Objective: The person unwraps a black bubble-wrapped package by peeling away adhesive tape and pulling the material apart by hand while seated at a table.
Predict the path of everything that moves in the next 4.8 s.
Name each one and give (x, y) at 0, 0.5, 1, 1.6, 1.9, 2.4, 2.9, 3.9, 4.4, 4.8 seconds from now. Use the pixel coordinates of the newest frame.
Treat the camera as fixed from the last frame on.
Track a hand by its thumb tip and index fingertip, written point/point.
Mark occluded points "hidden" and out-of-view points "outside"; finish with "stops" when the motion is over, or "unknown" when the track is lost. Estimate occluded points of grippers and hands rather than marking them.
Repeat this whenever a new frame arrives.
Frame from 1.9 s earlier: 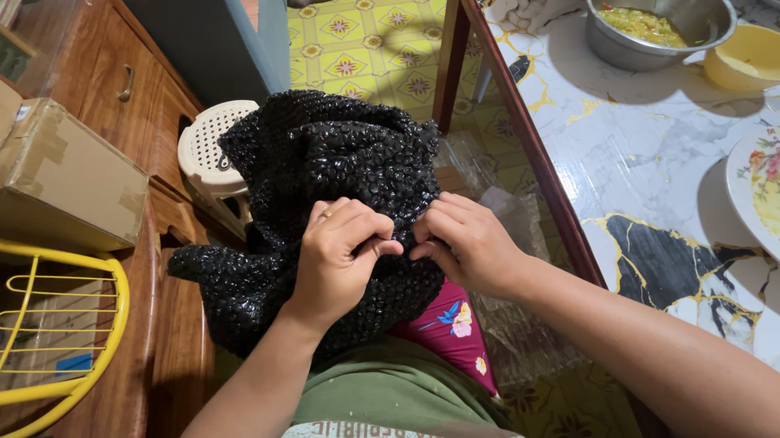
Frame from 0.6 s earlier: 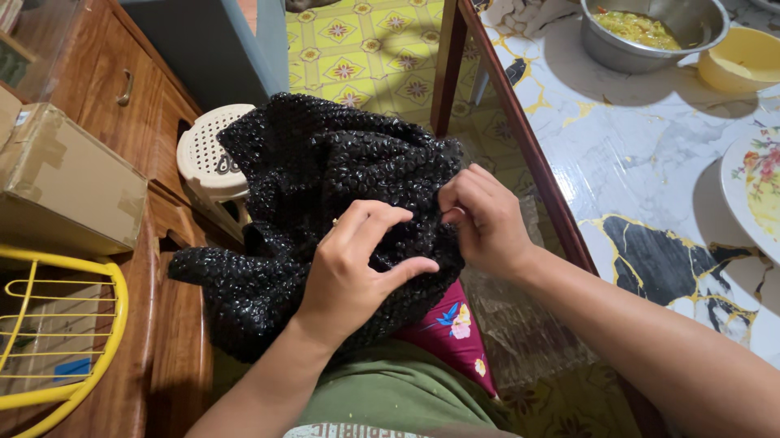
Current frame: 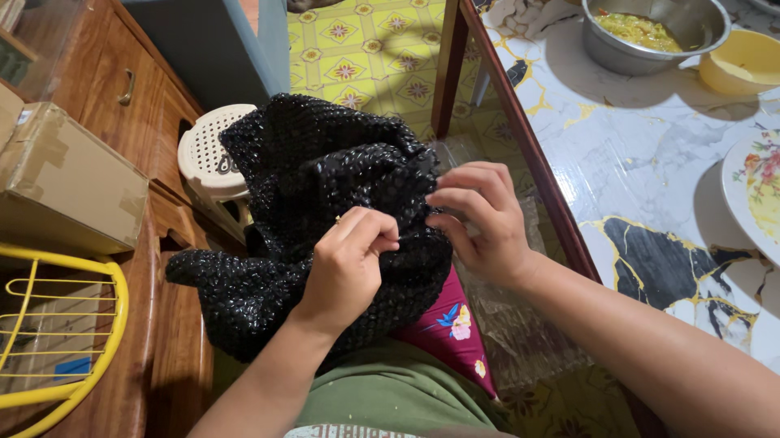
left hand: (384, 236)/(389, 233) (425, 260)/(415, 260) (385, 229)/(390, 218) (390, 232)/(389, 227) (386, 229)/(383, 227) (384, 228)/(380, 226) (374, 227)/(365, 221) (375, 226)/(370, 215) (361, 230)/(357, 226) (365, 220)/(353, 191)
right hand: (431, 216)/(435, 200) (455, 212)/(438, 207) (449, 217)/(438, 212) (457, 218)/(443, 213) (445, 216)/(447, 207) (447, 209)/(455, 199) (435, 225)/(439, 214) (454, 213)/(452, 215) (444, 221)/(444, 218) (442, 221)/(443, 218)

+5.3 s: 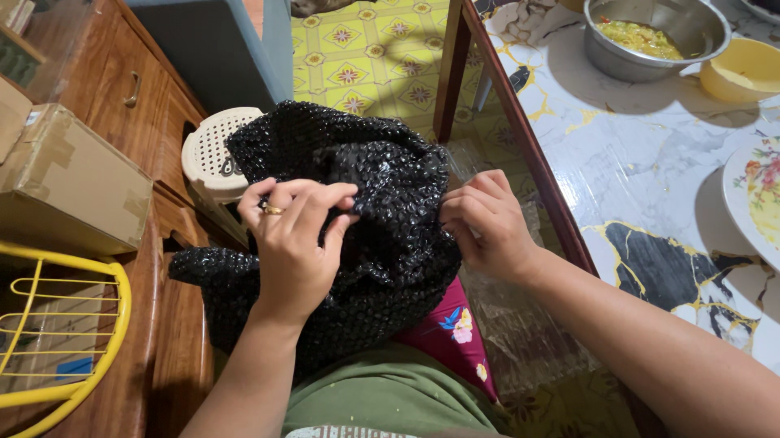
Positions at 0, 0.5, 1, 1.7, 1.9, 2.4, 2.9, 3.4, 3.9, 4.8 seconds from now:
left hand: (349, 214)/(350, 191) (349, 218)/(341, 219) (344, 208)/(334, 205) (345, 214)/(339, 196) (339, 205)/(336, 202) (336, 205)/(332, 216) (399, 242)/(399, 219) (410, 247)/(404, 228) (400, 238)/(396, 231) (390, 236)/(387, 225)

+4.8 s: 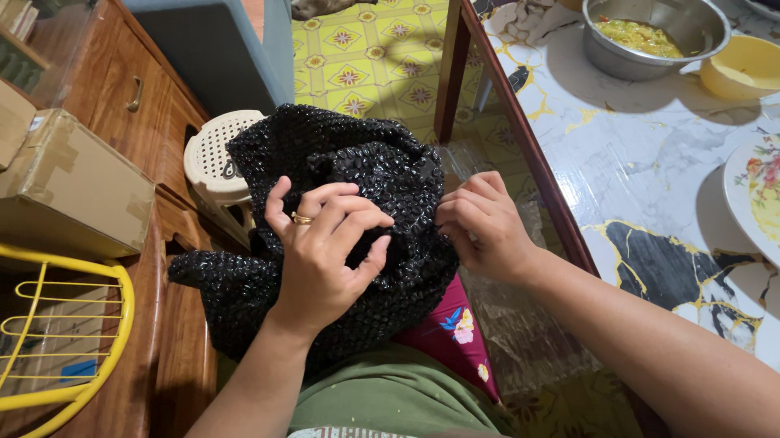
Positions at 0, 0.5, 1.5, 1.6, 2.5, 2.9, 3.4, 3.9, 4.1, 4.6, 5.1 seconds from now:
left hand: (388, 236)/(385, 226) (389, 236)/(384, 234) (410, 243)/(402, 237) (409, 245)/(403, 239) (414, 258)/(412, 258) (413, 261)/(411, 261) (388, 226)/(379, 213) (435, 228)/(427, 203) (424, 221)/(415, 210) (426, 225)/(421, 220) (430, 235)/(420, 216)
right hand: (447, 227)/(443, 221) (450, 230)/(444, 222) (424, 241)/(428, 222) (425, 238)/(429, 220) (438, 213)/(429, 179) (431, 229)/(425, 209) (447, 211)/(454, 199) (453, 209)/(453, 200) (450, 205)/(448, 190) (445, 212)/(447, 204) (450, 214)/(452, 207)

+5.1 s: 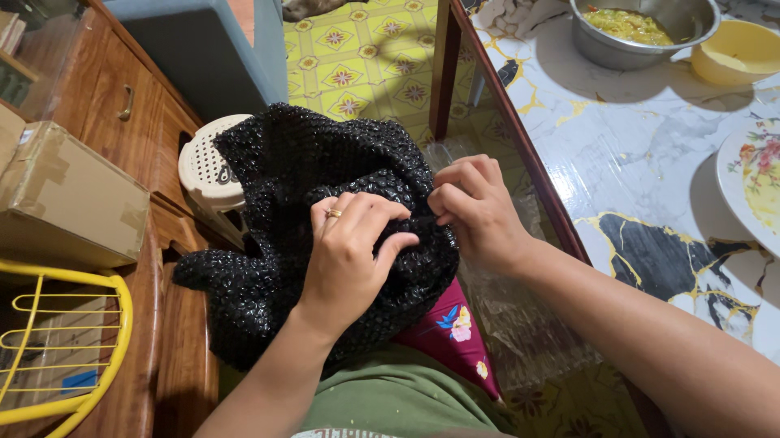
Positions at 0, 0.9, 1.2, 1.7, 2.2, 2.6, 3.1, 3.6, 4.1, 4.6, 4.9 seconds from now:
left hand: (416, 236)/(405, 217) (413, 244)/(398, 238) (396, 235)/(389, 220) (374, 227)/(368, 223) (414, 258)/(402, 236) (374, 228)/(372, 229) (384, 235)/(380, 232) (369, 222)/(360, 213) (385, 239)/(379, 223) (366, 238)/(368, 224) (371, 234)/(367, 232)
right hand: (437, 213)/(438, 207) (440, 212)/(442, 207) (448, 198)/(451, 195) (414, 262)/(410, 237) (446, 219)/(446, 218) (420, 246)/(428, 217) (420, 248)/(424, 223) (430, 240)/(427, 233) (449, 195)/(452, 188) (407, 248)/(424, 224) (415, 249)/(430, 233)

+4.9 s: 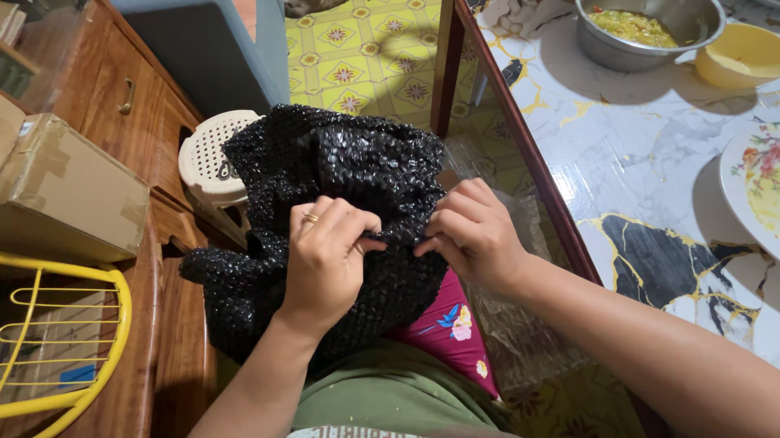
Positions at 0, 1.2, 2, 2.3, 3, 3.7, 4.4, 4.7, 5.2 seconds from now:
left hand: (376, 232)/(372, 229) (393, 247)/(379, 245) (386, 236)/(382, 227) (387, 245)/(382, 241) (394, 235)/(385, 223) (400, 239)/(381, 245) (403, 245)/(396, 226) (391, 241)/(387, 229) (389, 243)/(376, 251)
right hand: (420, 248)/(435, 232) (427, 252)/(421, 246) (419, 243)/(440, 228) (420, 243)/(420, 223) (418, 255)/(430, 226) (422, 249)/(413, 241) (414, 239)/(424, 224) (413, 242)/(419, 221) (423, 237)/(425, 232)

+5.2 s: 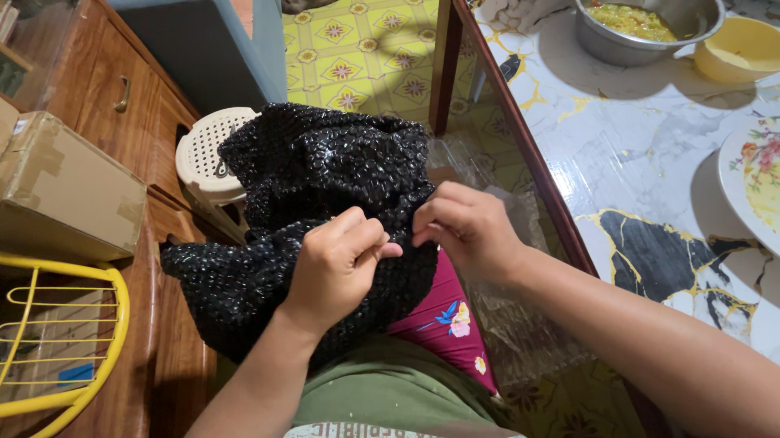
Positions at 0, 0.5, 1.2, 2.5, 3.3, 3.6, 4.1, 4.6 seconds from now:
left hand: (386, 241)/(373, 249) (409, 247)/(395, 215) (395, 239)/(390, 231) (396, 242)/(380, 244) (396, 240)/(412, 211) (377, 221)/(367, 196) (345, 216)/(340, 187) (358, 224)/(354, 213)
right hand: (420, 235)/(423, 229) (422, 221)/(425, 202) (420, 234)/(422, 222) (418, 221)/(421, 194) (433, 206)/(432, 194) (400, 254)/(405, 209) (410, 238)/(412, 228) (410, 241)/(421, 227)

